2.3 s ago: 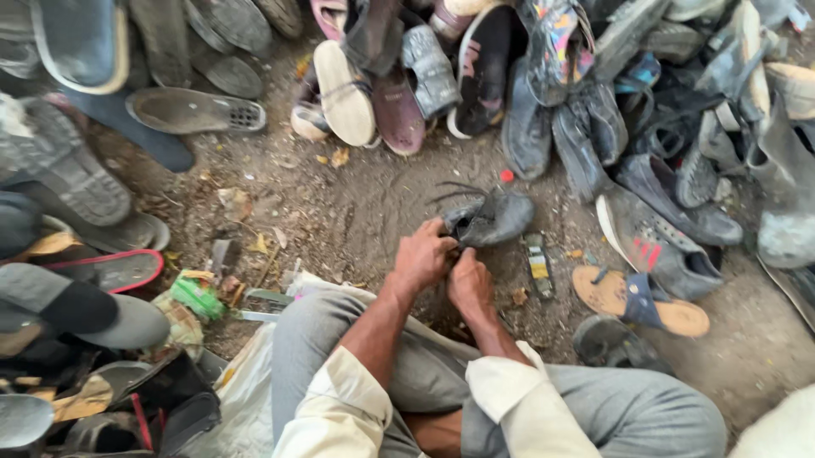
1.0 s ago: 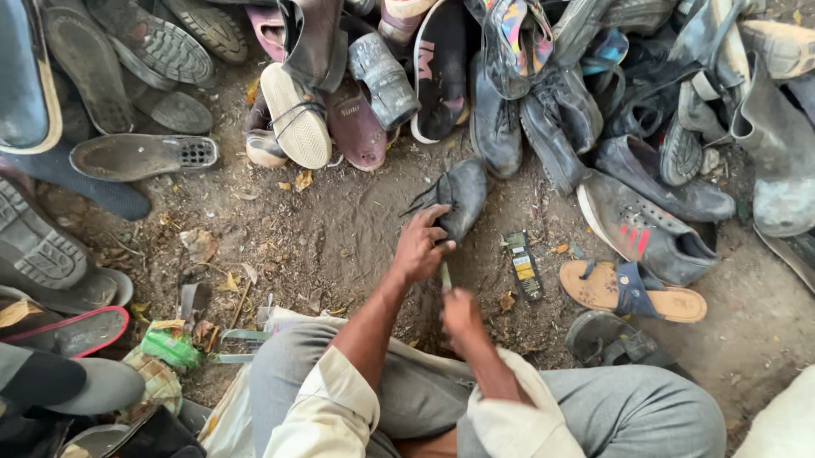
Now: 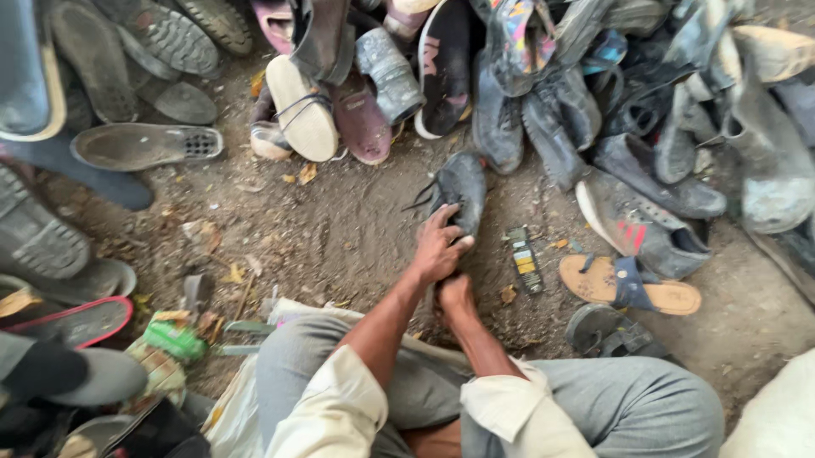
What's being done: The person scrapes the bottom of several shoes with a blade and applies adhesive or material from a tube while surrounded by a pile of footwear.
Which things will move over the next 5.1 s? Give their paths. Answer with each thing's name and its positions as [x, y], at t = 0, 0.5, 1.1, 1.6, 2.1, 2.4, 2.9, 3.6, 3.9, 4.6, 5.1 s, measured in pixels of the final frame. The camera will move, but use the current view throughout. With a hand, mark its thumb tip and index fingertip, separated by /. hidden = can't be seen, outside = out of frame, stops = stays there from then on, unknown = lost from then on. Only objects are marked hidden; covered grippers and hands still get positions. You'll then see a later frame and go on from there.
dark grey lace-up shoe: [456, 204] [456, 204] [443, 215] [442, 214] [440, 220] [438, 219] [426, 236] [426, 243] [428, 250] [427, 251] [420, 249]
red-handled knife: [451, 270] [450, 276] [478, 266] [475, 271] [465, 280] [466, 279] [468, 276] [471, 272] [464, 274] [450, 286] [439, 295]
left hand: [468, 241]/[461, 235] [448, 260]/[452, 252] [482, 267]/[475, 246] [481, 259]/[475, 244] [483, 253]/[476, 242] [483, 250]/[478, 240] [487, 233]/[471, 225] [467, 255]/[461, 241] [468, 249]/[460, 238] [462, 235]/[456, 230] [465, 258]/[447, 226]
right hand: [441, 280]/[435, 289] [447, 275]/[445, 289] [479, 274]/[471, 284] [471, 277]/[466, 287] [461, 288]/[457, 293] [455, 287]/[447, 291] [462, 284]/[456, 288] [470, 279]/[469, 288] [462, 274]/[463, 283] [445, 288]/[442, 288] [442, 305]/[442, 308]

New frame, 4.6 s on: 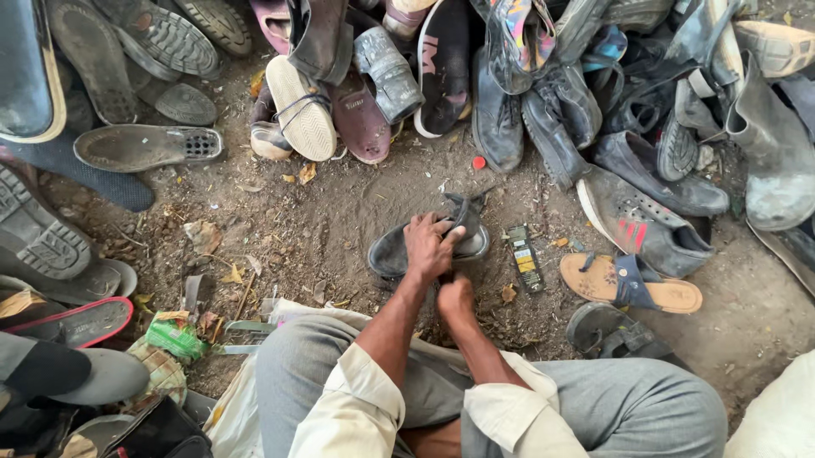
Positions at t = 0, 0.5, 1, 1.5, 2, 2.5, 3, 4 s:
dark grey lace-up shoe: [427, 247] [420, 244] [422, 252] [423, 247] [421, 247] [418, 241] [418, 232] [391, 237]
red-handled knife: [450, 281] [439, 290] [443, 272] [435, 299] [434, 306] [449, 286] [445, 310] [450, 259]
left hand: [462, 230]/[456, 225] [464, 253]/[447, 222] [451, 238]/[440, 234] [442, 220]/[427, 228] [434, 207]/[426, 218] [456, 258]/[451, 239] [456, 248]/[440, 245] [446, 254]/[443, 218]
right hand: [445, 283]/[442, 283] [442, 300]/[442, 303] [446, 274]/[449, 279] [437, 297]/[441, 307] [436, 302]/[435, 319] [445, 287]/[452, 295] [449, 320]/[451, 330] [449, 260]/[454, 266]

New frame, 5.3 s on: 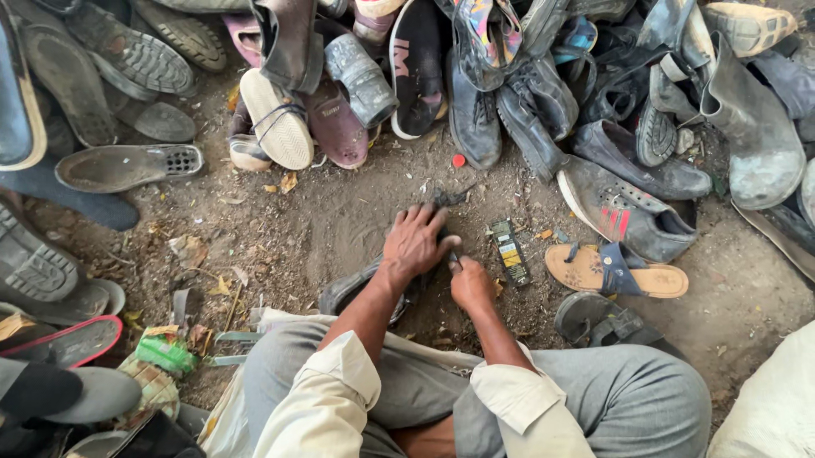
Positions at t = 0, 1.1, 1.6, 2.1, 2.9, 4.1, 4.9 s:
dark grey lace-up shoe: [386, 274] [404, 261] [405, 263] [412, 266] [415, 262] [422, 256] [417, 265]
red-handled knife: [455, 258] [440, 259] [430, 296] [437, 284] [441, 295] [437, 297] [424, 315]
left hand: [455, 240]/[441, 214] [421, 216]/[431, 200] [424, 224]/[431, 207] [443, 242]/[420, 192] [440, 242]/[414, 190] [437, 203]/[435, 198] [428, 199]/[423, 198]
right hand: [453, 262]/[458, 267] [442, 270]/[445, 275] [433, 312]/[437, 319] [436, 285]/[441, 290] [442, 307]/[443, 311] [440, 308]/[442, 317] [429, 333]/[432, 339]

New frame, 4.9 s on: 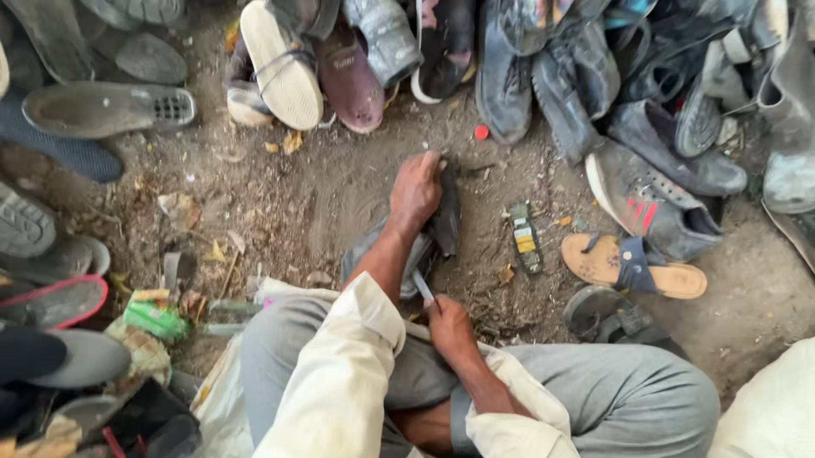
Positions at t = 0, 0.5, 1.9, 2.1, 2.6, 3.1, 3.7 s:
dark grey lace-up shoe: [423, 239] [414, 228] [414, 228] [414, 228] [417, 213] [421, 212] [414, 224]
red-handled knife: [424, 290] [429, 267] [442, 244] [444, 242] [452, 241] [452, 243] [444, 234]
left hand: [440, 171]/[435, 169] [363, 157]/[353, 139] [142, 359]/[111, 317] [371, 262]/[349, 230] [425, 239]/[405, 218] [438, 245]/[409, 216] [381, 215]/[380, 222]
right hand: [429, 309]/[430, 315] [431, 282]/[434, 286] [444, 259]/[445, 249] [451, 255]/[449, 250] [460, 247]/[450, 232] [464, 252]/[453, 245] [454, 252]/[450, 249]

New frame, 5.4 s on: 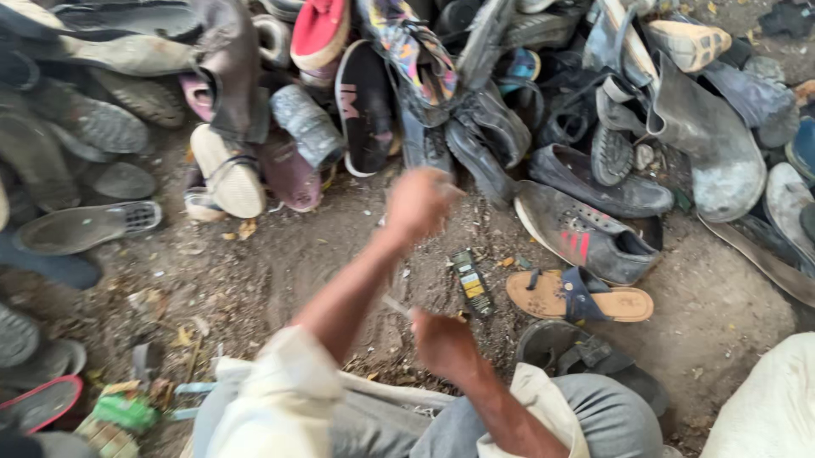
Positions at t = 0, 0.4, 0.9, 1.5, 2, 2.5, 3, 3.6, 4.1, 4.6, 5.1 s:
red-handled knife: [399, 308] [398, 314] [398, 321] [387, 277] [405, 271] [395, 267] [402, 278] [404, 278] [404, 293] [401, 296] hidden
small dark shoe with strap: [480, 165] [471, 154] [350, 246] [392, 248] [384, 248] [387, 251] [389, 244] [395, 245] [403, 251] [400, 243] [391, 236]
left hand: [435, 201]/[443, 185] [493, 210]/[497, 196] [362, 298]/[342, 280] [369, 281]/[368, 272] [378, 272]/[378, 268] [380, 279]/[380, 277] [381, 268]/[374, 271] [388, 274]/[382, 271] [393, 266]/[388, 263] [394, 262]/[387, 258] [392, 256]/[385, 264]
right hand: [421, 323]/[420, 320] [416, 333]/[412, 327] [412, 332]/[414, 332] [398, 291]/[403, 284] [415, 285]/[420, 289] [401, 274]/[407, 278] [408, 294]/[414, 299] [408, 294]/[415, 295] [407, 301]/[400, 306] [403, 308]/[398, 313] [392, 312]/[390, 324]

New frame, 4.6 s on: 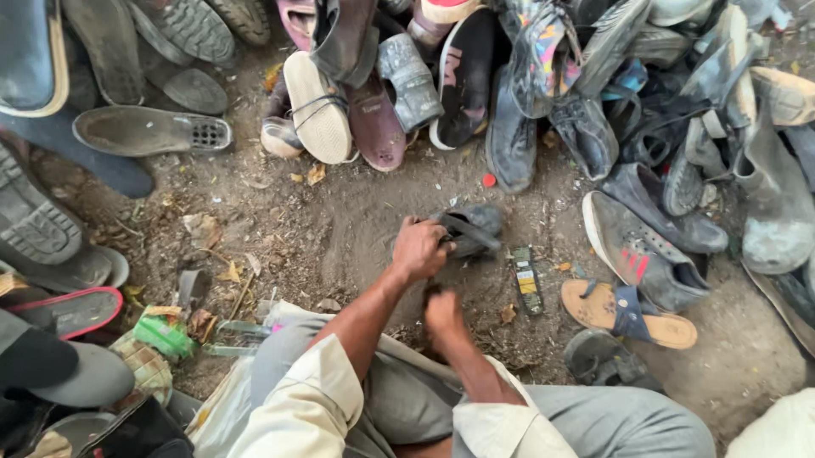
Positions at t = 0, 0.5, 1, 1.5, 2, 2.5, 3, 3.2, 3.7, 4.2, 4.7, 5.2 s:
red-handled knife: [436, 282] hidden hidden hidden hidden [427, 295] [454, 293] [453, 286] [454, 289] [432, 299] [425, 292] [437, 290]
small dark shoe with strap: [460, 232] [456, 223] [441, 221] [440, 214] [437, 210] [435, 215] [423, 235] [420, 237] [419, 238] [415, 232] [415, 235] [412, 246]
left hand: [455, 250]/[446, 244] [459, 245]/[446, 250] [447, 277]/[446, 269] [453, 273]/[451, 258] [455, 269]/[453, 253] [444, 272]/[442, 261] [458, 284]/[452, 271] [461, 273]/[458, 263] [460, 270]/[457, 259] [456, 253]/[452, 244] [448, 233]/[447, 231] [425, 266]/[424, 266]
right hand: [436, 295]/[428, 299] [429, 298]/[425, 309] [444, 288]/[437, 296] [438, 297]/[431, 305] [422, 292]/[418, 293] [423, 301]/[418, 312] [455, 302]/[453, 307] [456, 292]/[454, 297] [449, 296]/[444, 306] [430, 304]/[424, 316] [418, 298]/[413, 310] [434, 302]/[428, 312]

